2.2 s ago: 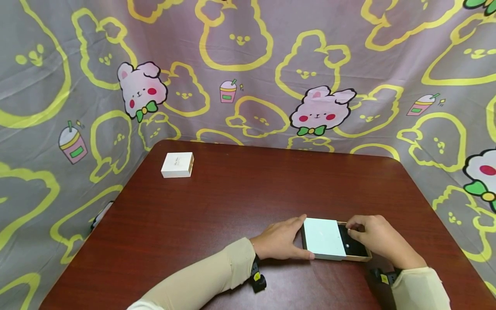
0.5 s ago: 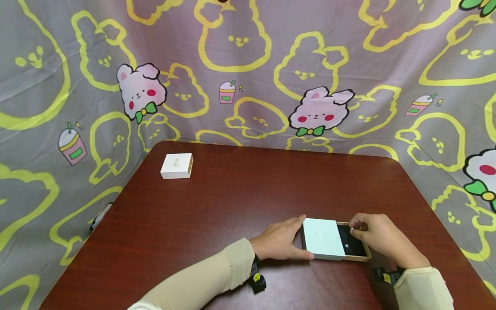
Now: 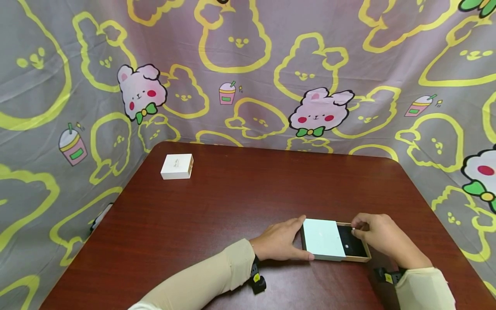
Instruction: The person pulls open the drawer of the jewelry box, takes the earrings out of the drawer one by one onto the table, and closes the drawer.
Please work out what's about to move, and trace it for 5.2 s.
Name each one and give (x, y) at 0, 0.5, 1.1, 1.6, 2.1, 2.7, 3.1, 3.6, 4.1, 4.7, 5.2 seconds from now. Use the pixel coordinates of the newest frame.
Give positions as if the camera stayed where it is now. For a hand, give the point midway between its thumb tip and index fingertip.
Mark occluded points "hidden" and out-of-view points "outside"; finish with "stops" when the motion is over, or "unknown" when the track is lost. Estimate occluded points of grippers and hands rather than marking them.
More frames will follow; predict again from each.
small pearl earring: (353, 229) (357, 227) (361, 226) (363, 226) (366, 226) (369, 225) stops
right hand: (353, 233) (357, 232) (361, 230) (363, 229) (366, 230) (369, 228) stops

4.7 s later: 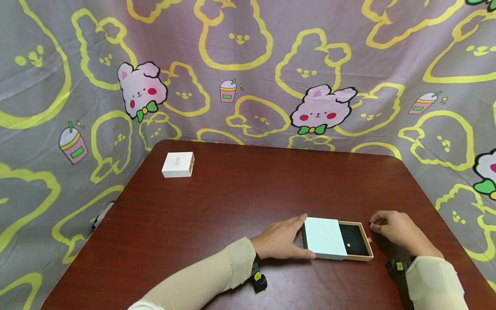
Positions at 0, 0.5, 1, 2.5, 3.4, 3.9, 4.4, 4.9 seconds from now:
right hand: (372, 227) (373, 227) (372, 227) (375, 227) (374, 226) (369, 224) (365, 225) (362, 229)

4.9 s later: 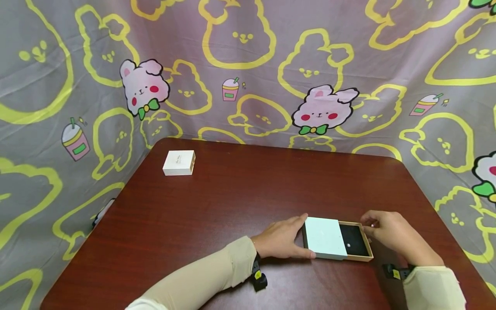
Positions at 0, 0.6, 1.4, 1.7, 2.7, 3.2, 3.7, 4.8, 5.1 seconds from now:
right hand: (362, 229) (359, 234) (356, 239) (352, 241) (347, 246) (346, 249) (348, 250) (345, 247) (344, 247)

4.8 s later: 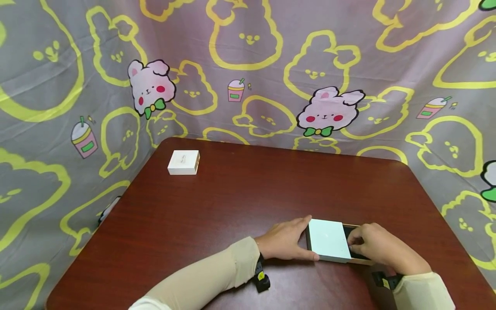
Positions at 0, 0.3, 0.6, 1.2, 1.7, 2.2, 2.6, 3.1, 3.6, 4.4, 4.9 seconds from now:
small pearl earring: hidden hidden hidden (349, 242) (350, 242) (351, 245) (355, 247) (362, 250) (374, 254) (383, 257) (388, 257)
right hand: (350, 250) (348, 249) (348, 248) (349, 246) (349, 247) (350, 248) (354, 250) (360, 252) (371, 255) (382, 258) (387, 259)

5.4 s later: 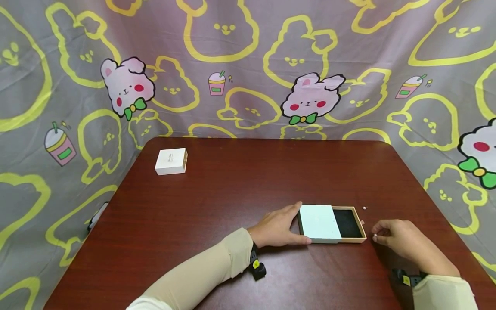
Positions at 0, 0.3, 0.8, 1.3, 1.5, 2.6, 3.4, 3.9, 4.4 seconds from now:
right hand: (375, 238) (375, 238) (375, 239) (376, 240) (376, 240) (376, 239) (372, 229) (363, 224) (359, 226)

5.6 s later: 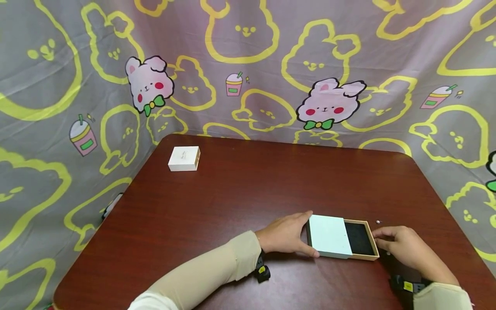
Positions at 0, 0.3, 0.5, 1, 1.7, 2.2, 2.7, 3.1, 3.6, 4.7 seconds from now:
light blue jewelry box with sliding drawer: (331, 236) (332, 237) (333, 237) (335, 237) (337, 238) (339, 239) (342, 240) (345, 240) (347, 240) (351, 240)
left hand: (316, 231) (317, 233) (319, 234) (321, 236) (323, 239) (325, 238) (328, 240) (329, 241) (332, 238) (337, 239)

